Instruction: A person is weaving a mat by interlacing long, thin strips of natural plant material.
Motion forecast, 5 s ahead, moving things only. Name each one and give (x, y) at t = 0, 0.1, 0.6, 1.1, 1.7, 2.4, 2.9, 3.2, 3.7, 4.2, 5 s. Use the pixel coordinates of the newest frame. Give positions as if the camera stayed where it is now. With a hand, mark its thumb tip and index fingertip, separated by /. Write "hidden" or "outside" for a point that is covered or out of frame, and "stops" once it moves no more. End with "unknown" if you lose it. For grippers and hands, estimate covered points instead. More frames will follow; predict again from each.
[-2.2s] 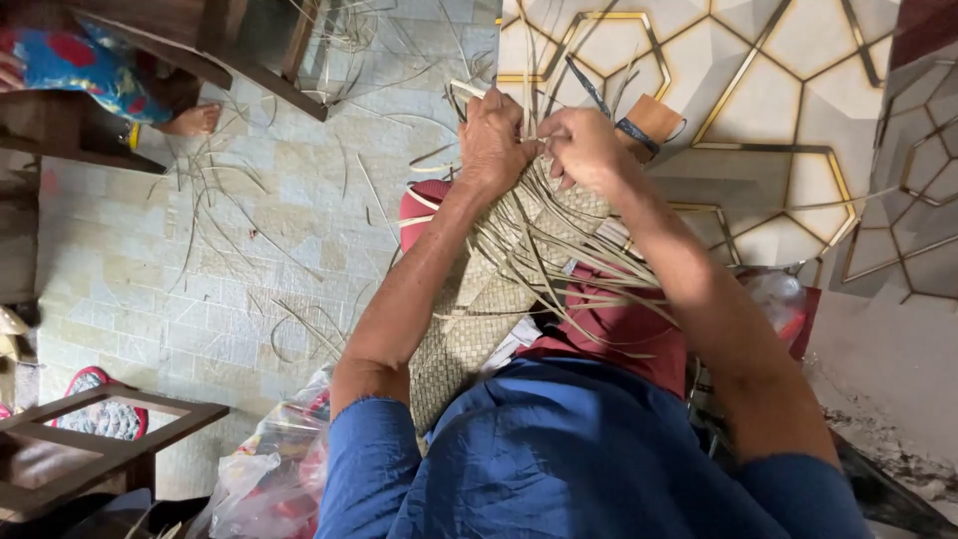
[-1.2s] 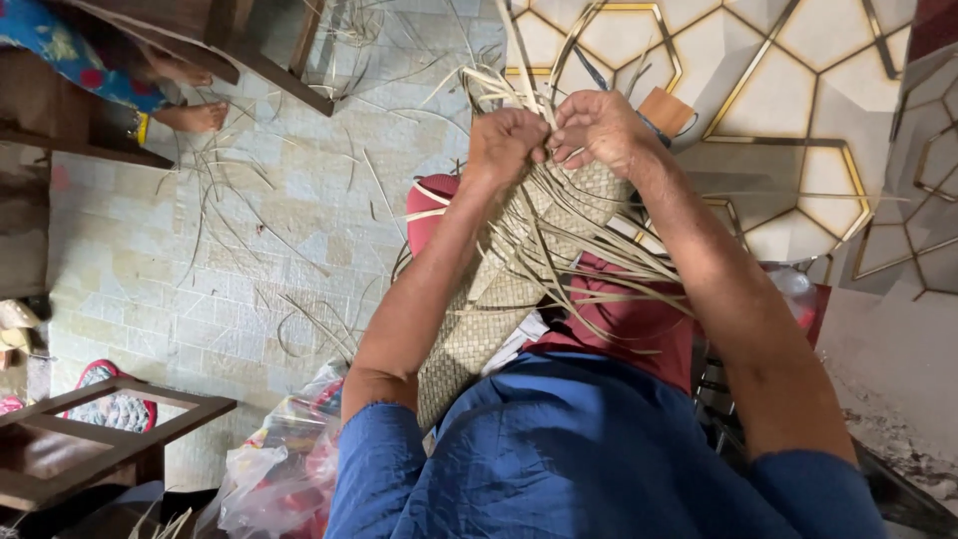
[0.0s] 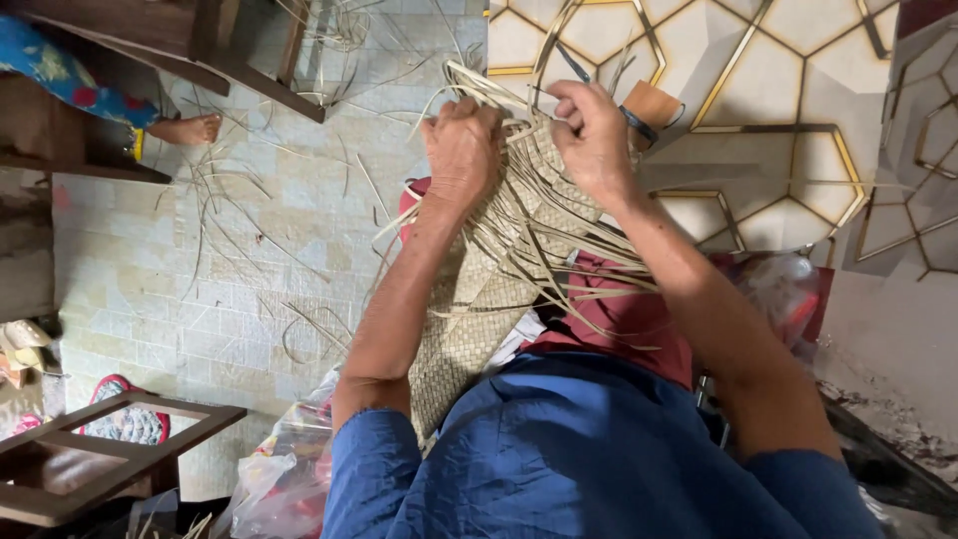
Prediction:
left hand: (503, 123)/(500, 125) (520, 134)/(511, 133) (519, 126)/(499, 148) (508, 141)/(505, 144) (497, 137)/(511, 142) (521, 133)/(498, 143) (519, 135)/(507, 147) (519, 138)/(493, 137) (521, 126)/(499, 141) (525, 132)/(515, 144) (530, 137)/(504, 136)
right hand: (556, 123)/(546, 92) (525, 134)/(514, 89) (620, 12)/outside (570, 130)/(562, 114) (542, 97)/(543, 99) (535, 154)/(533, 158) (538, 124)/(524, 112) (537, 113)/(532, 110) (533, 144)/(560, 150) (538, 149)/(548, 157) (548, 114)/(527, 101)

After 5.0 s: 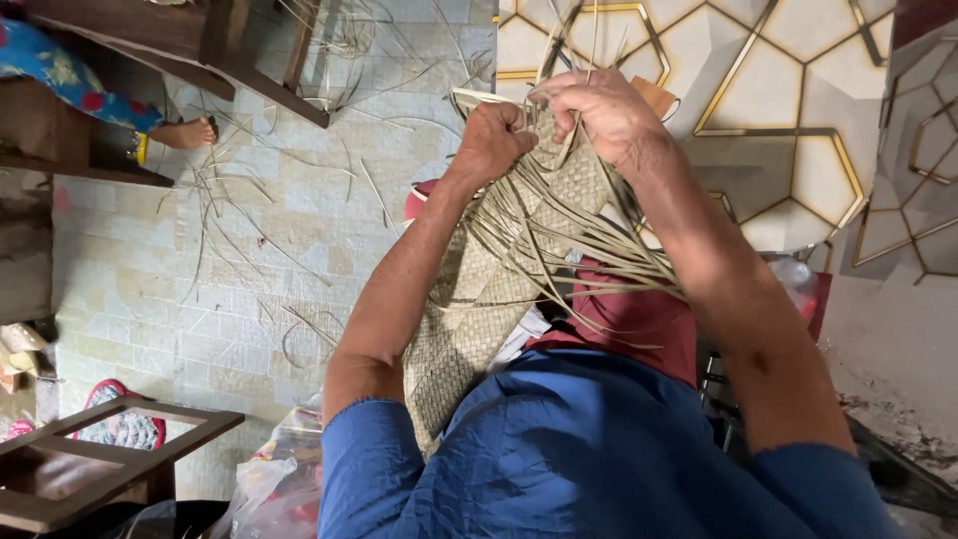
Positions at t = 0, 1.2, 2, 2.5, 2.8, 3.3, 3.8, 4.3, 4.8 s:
left hand: (533, 140)/(508, 138) (545, 137)/(521, 137) (545, 136)/(535, 122) (546, 135)/(538, 108) (543, 138)/(543, 103) (546, 135)/(529, 121) (546, 132)/(530, 126) (541, 111)/(537, 112) (539, 115)/(537, 129)
right hand: (553, 115)/(532, 103) (703, 50)/(730, 15) (546, 111)/(539, 87) (544, 125)/(538, 83) (544, 124)/(544, 79) (544, 115)/(548, 78) (546, 120)/(546, 87) (548, 123)/(546, 92) (553, 124)/(551, 95)

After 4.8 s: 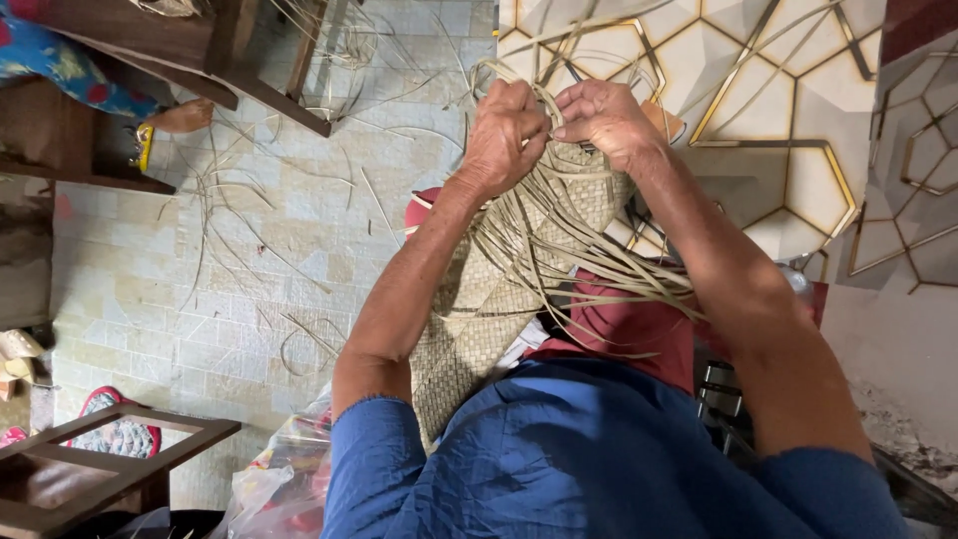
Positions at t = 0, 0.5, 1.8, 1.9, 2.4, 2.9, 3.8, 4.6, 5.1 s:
left hand: (541, 127)/(539, 141) (567, 130)/(546, 150) (532, 150)/(514, 153) (527, 149)/(523, 153) (530, 135)/(513, 153) (541, 145)/(538, 150) (532, 134)/(515, 148) (532, 135)/(514, 148) (541, 133)/(515, 148)
right hand: (554, 135)/(552, 107) (557, 129)/(555, 113) (533, 123)/(531, 121) (535, 126)/(530, 119) (540, 179)/(541, 180) (540, 173)/(551, 170) (542, 123)/(544, 114) (547, 116)/(563, 121) (567, 135)/(571, 141)

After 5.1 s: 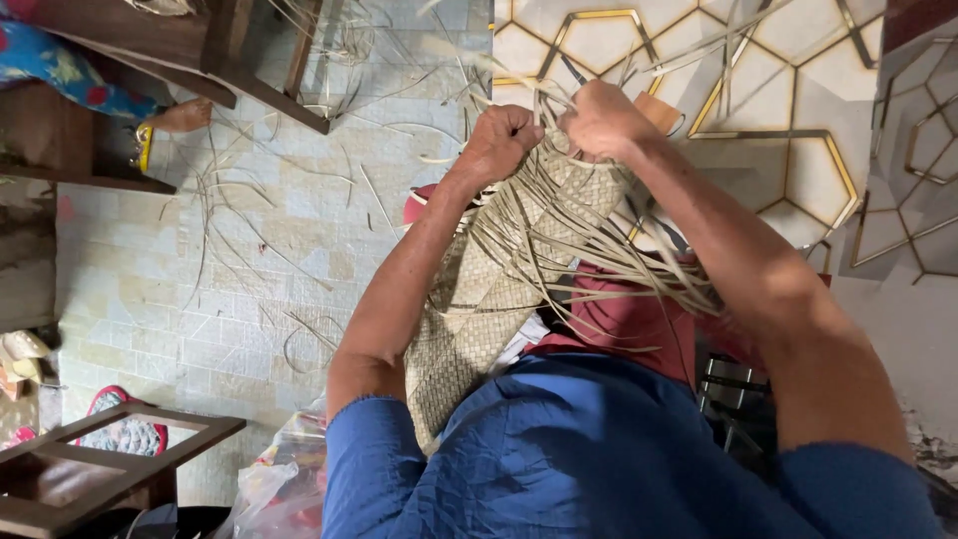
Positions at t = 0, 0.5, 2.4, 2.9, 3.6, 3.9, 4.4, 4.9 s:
left hand: (539, 127)/(513, 143) (541, 127)/(516, 141) (559, 131)/(539, 145) (563, 128)/(556, 128) (543, 61)/(544, 85) (573, 105)/(544, 132) (561, 87)/(555, 91) (574, 100)/(569, 95)
right hand: (565, 128)/(570, 135) (557, 154)/(556, 154) (716, 11)/(733, 24) (547, 146)/(559, 126) (549, 139)/(550, 134) (549, 140)/(552, 130) (551, 142)/(559, 130) (551, 135)/(550, 131)

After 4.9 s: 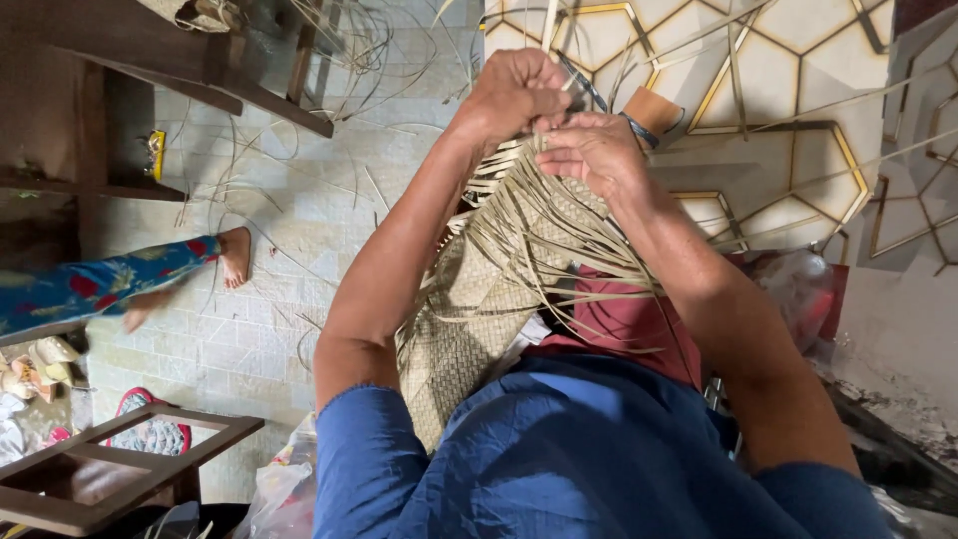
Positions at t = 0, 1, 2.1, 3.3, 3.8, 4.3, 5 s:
left hand: (566, 98)/(560, 94) (531, 108)/(546, 127) (475, 117)/(491, 109) (546, 120)/(513, 135) (544, 119)/(515, 136) (546, 121)/(510, 137) (528, 94)/(491, 130)
right hand: (545, 135)/(544, 130) (553, 127)/(551, 128) (552, 123)/(550, 125) (569, 132)/(568, 153) (555, 151)/(562, 145) (568, 111)/(542, 90) (561, 98)/(543, 99)

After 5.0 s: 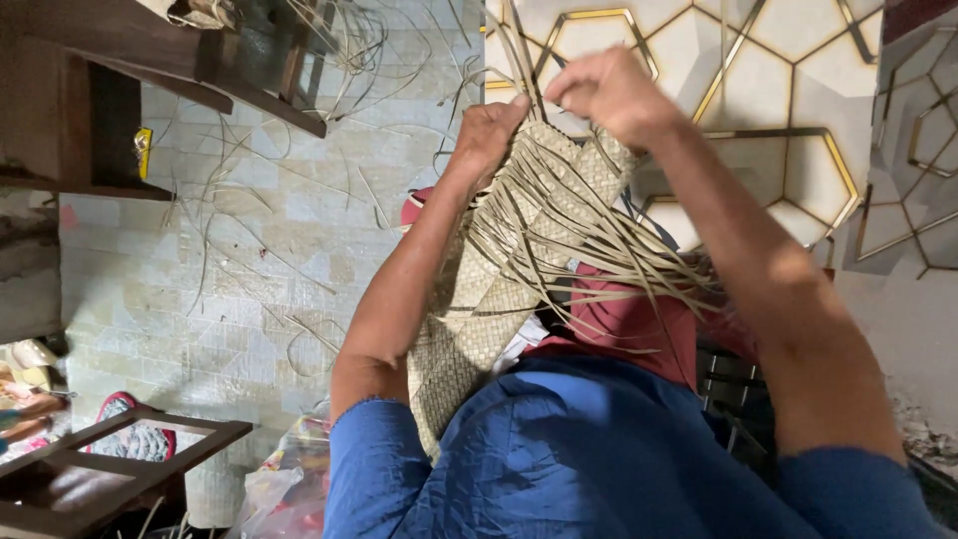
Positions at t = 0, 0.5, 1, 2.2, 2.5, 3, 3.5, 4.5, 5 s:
left hand: (530, 97)/(493, 132) (525, 126)/(515, 141) (507, 132)/(518, 138) (537, 123)/(529, 142) (532, 121)/(523, 143) (526, 126)/(508, 136) (520, 127)/(518, 139) (546, 123)/(544, 107) (519, 46)/(500, 70)
right hand: (564, 102)/(545, 102) (540, 133)/(539, 126) (523, 114)/(527, 106) (539, 150)/(539, 164) (549, 151)/(550, 152) (535, 83)/(522, 80) (537, 108)/(532, 110) (552, 112)/(543, 90) (540, 134)/(541, 121)

